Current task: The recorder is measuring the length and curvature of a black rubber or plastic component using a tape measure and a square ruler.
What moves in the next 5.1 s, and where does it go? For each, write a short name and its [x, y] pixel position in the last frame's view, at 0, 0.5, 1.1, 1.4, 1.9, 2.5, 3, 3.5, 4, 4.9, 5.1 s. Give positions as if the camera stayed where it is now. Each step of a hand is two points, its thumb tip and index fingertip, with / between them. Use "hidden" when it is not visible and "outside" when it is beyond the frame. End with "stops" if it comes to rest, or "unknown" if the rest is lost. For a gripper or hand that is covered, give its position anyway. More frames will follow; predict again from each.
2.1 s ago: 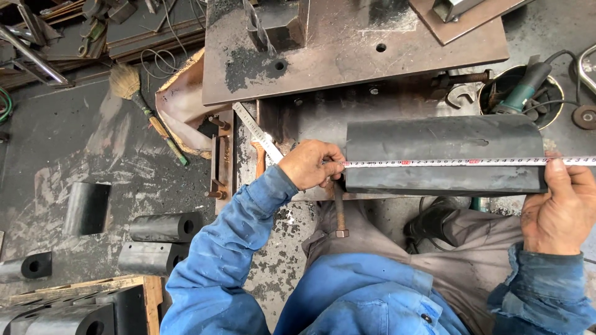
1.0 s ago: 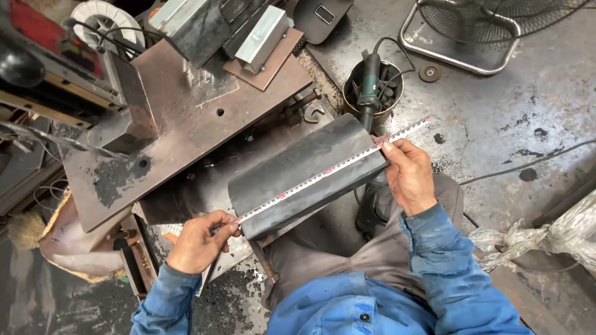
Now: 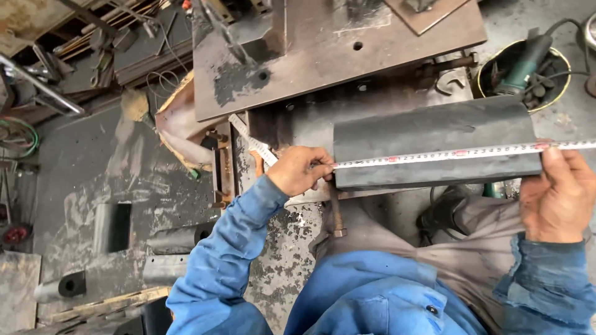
white measuring tape strip: [466, 153] [463, 152] [446, 155] [445, 156] [440, 156] [438, 156] [420, 141] [210, 143] [209, 174] [229, 170] [256, 174]
long black rounded rubber block: [434, 145] [432, 146] [421, 147] [424, 149] [423, 150] [422, 151] [421, 146] [407, 147] [410, 155] [441, 154] [438, 160]
left hand: [330, 170]/[332, 168] [328, 169]/[330, 167] [321, 168]/[321, 168] [320, 169]/[321, 168] [316, 169]/[317, 169] [316, 170]/[317, 170] [322, 168]/[323, 167] [279, 229]/[282, 225] [267, 227]/[270, 224] [275, 220]/[280, 219] [275, 218]/[279, 218]
right hand: [549, 155]/[545, 155] [547, 154]/[544, 155] [539, 156]/[531, 152] [541, 157]/[533, 148] [541, 157]/[532, 148] [538, 156]/[530, 146] [535, 158]/[529, 150] [458, 141]/[456, 128] [447, 134]/[458, 116] [478, 121]/[481, 121] [482, 129]/[486, 127]

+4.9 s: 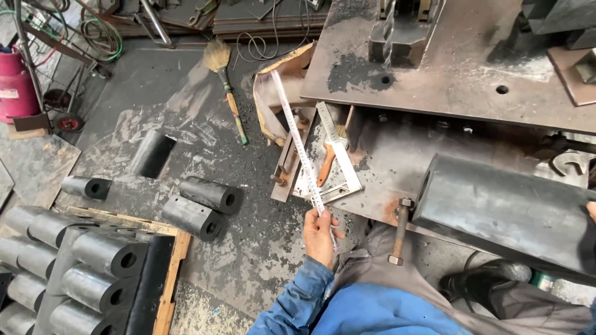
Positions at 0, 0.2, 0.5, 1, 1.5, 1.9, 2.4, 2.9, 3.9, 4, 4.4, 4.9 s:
white measuring tape strip: [300, 149] [321, 163] [313, 168] [306, 167] stops
long black rounded rubber block: [512, 214] [513, 219] [521, 211] [513, 209] [508, 207] [507, 201] [506, 203] [510, 199] [509, 191] stops
left hand: [326, 212]/[330, 213] [324, 211]/[327, 212] [312, 212]/[305, 207] [375, 196]/[367, 183] [480, 180]/[474, 159] [482, 183]/[477, 157] [480, 184]/[477, 158] stops
right hand: [571, 196]/[573, 198] [581, 206]/[585, 206] outside [585, 207]/outside [588, 213]/[588, 207] [588, 214]/[586, 202] [577, 212]/[583, 203] [587, 212]/[582, 200] [579, 195]/[585, 185] [579, 196]/[585, 188] [582, 210]/[584, 197] [582, 212]/[585, 198]

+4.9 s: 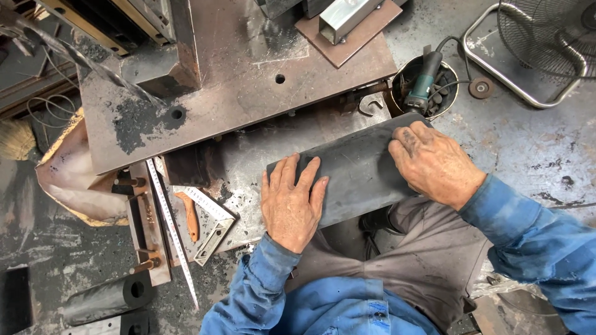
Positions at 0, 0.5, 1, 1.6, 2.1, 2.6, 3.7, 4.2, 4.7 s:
long black rounded rubber block: [352, 172] [350, 174] [354, 175] [353, 176] [351, 176] [352, 177] [370, 188] [359, 176] [379, 172]
left hand: [325, 182]/[315, 159] [323, 183]/[314, 160] [323, 183]/[315, 160] [322, 182]/[313, 161] [322, 182]/[313, 161] [321, 183]/[312, 162] [328, 179]/[325, 162] [327, 177]/[324, 161] [328, 190]/[325, 167]
right hand: [405, 164]/[401, 152] [395, 154]/[397, 146] [402, 150]/[402, 145] [394, 153]/[398, 148] stops

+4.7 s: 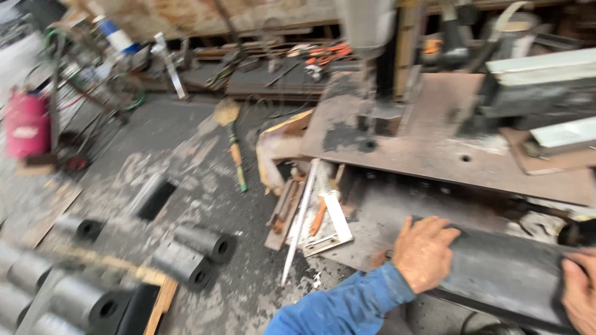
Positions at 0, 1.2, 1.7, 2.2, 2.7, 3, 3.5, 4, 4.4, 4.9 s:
long black rounded rubber block: [503, 274] [483, 266] [472, 262] [472, 272] [484, 264] [492, 261] [491, 260] [490, 258] [497, 258] [498, 258]
left hand: [449, 254]/[457, 233] [409, 235]/[430, 221] [407, 225]/[416, 214] [452, 252]/[463, 227] [537, 261]/[529, 231] [543, 258]/[541, 239] [541, 259]/[537, 244] [522, 253]/[518, 249] [519, 257]/[525, 253] [516, 248]/[539, 246]
right hand: [572, 266]/[570, 268] [574, 263]/[575, 259] [577, 266]/[581, 266] [556, 253]/[563, 251] [588, 255]/[587, 254] [592, 257]/[594, 253] [595, 255]/[595, 251] [588, 252]/outside [585, 252]/outside [583, 250]/outside

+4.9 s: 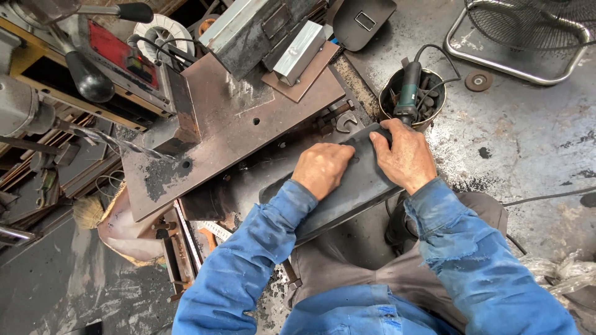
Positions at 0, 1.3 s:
long black rounded rubber block: [338, 184] [351, 162]
left hand: [342, 167]/[350, 154] [339, 137]/[341, 134]
right hand: [373, 134]/[384, 123] [393, 123]/[396, 113]

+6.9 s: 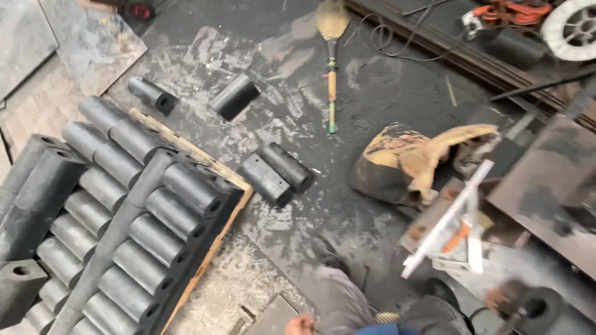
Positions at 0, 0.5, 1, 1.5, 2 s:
right hand: [479, 316]/[485, 299] [404, 262]/[407, 250] [422, 262]/[424, 258] [415, 197]/[417, 192] [386, 165]/[392, 157]

